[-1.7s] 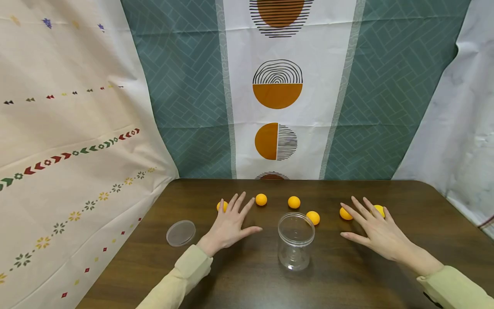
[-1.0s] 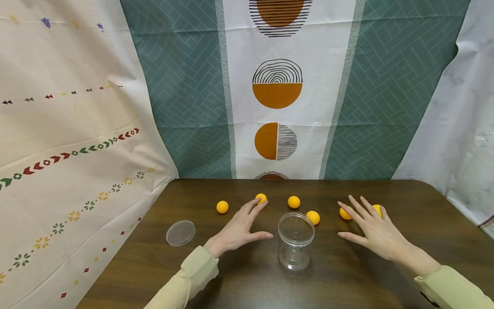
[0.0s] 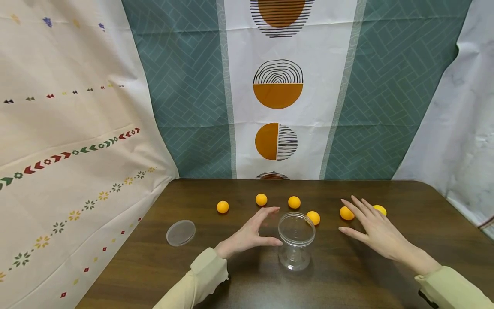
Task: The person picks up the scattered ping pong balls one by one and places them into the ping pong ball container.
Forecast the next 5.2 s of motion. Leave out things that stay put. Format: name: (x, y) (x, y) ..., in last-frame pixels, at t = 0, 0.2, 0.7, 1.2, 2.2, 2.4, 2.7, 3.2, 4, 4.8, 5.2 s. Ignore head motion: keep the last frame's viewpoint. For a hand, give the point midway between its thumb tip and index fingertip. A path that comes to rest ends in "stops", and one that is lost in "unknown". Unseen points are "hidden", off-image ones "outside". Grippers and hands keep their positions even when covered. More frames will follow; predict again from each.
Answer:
left hand: (278, 225) (280, 225) (284, 227) (286, 227) (290, 229) stops
right hand: (341, 216) (343, 213) (349, 207) (357, 199) (373, 197) (375, 197) (376, 199) (374, 202) (376, 206) (374, 210) (374, 211)

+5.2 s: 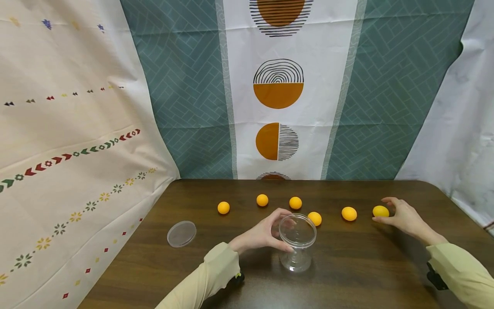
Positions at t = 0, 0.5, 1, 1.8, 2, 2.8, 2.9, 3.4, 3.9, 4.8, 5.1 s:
orange ping pong ball: (381, 213) (381, 213) (381, 212) (381, 212) (379, 211) (370, 207) (368, 206) (361, 205) (354, 204) (342, 204) (338, 204)
right hand: (376, 211) (376, 212) (377, 212) (377, 213) (375, 212) (366, 207) (364, 206) (358, 205) (351, 203) (339, 204) (333, 204)

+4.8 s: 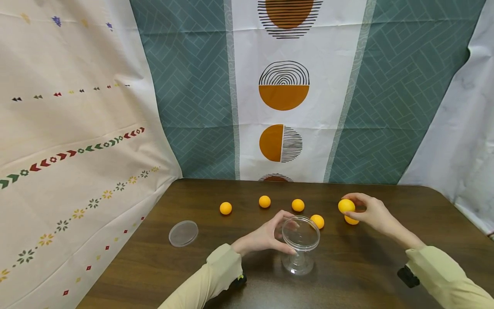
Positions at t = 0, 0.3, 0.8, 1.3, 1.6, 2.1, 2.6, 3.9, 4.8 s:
orange ping pong ball: (347, 207) (343, 207) (334, 207) (326, 207) (324, 208) (318, 208) (313, 211) (305, 218) (301, 222)
right hand: (343, 207) (337, 207) (330, 208) (322, 209) (320, 209) (315, 211) (310, 213) (300, 220) (296, 223)

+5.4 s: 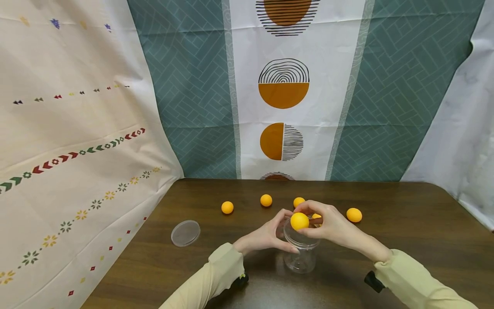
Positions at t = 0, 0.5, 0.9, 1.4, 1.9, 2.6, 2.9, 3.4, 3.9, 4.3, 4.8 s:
orange ping pong ball: (299, 222) (300, 222) (296, 239) (307, 257) stops
right hand: (296, 223) (296, 224) (296, 224) (297, 223) (299, 220) (307, 210) (313, 205) (319, 201) (323, 199) (326, 198) (330, 199)

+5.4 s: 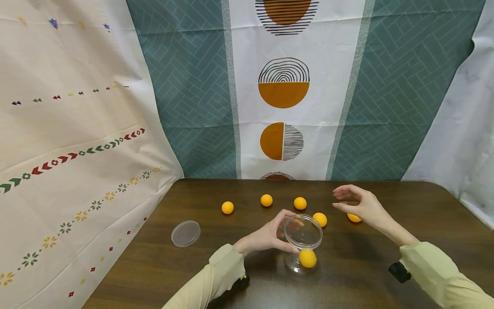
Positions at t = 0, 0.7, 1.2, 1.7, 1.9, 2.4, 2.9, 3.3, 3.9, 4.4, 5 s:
right hand: (334, 199) (337, 199) (340, 200) (344, 200) (346, 200) (349, 201) (352, 202) (352, 205) (350, 207) (349, 209) (349, 213)

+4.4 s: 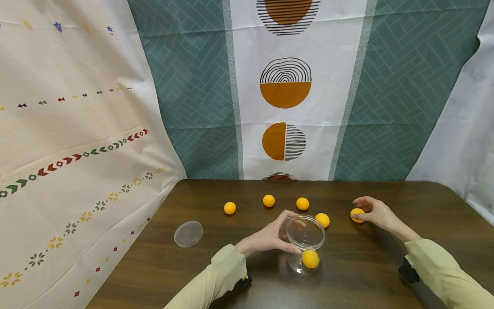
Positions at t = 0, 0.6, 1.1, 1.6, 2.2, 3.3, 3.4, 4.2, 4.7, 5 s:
orange ping pong ball: (358, 215) (357, 215) (357, 215) (356, 215) (356, 214) (353, 212) (352, 212) (349, 211) (346, 210) (344, 209)
right hand: (352, 209) (352, 214) (352, 215) (351, 214) (351, 213) (348, 211) (347, 210) (344, 209) (341, 209) (339, 209)

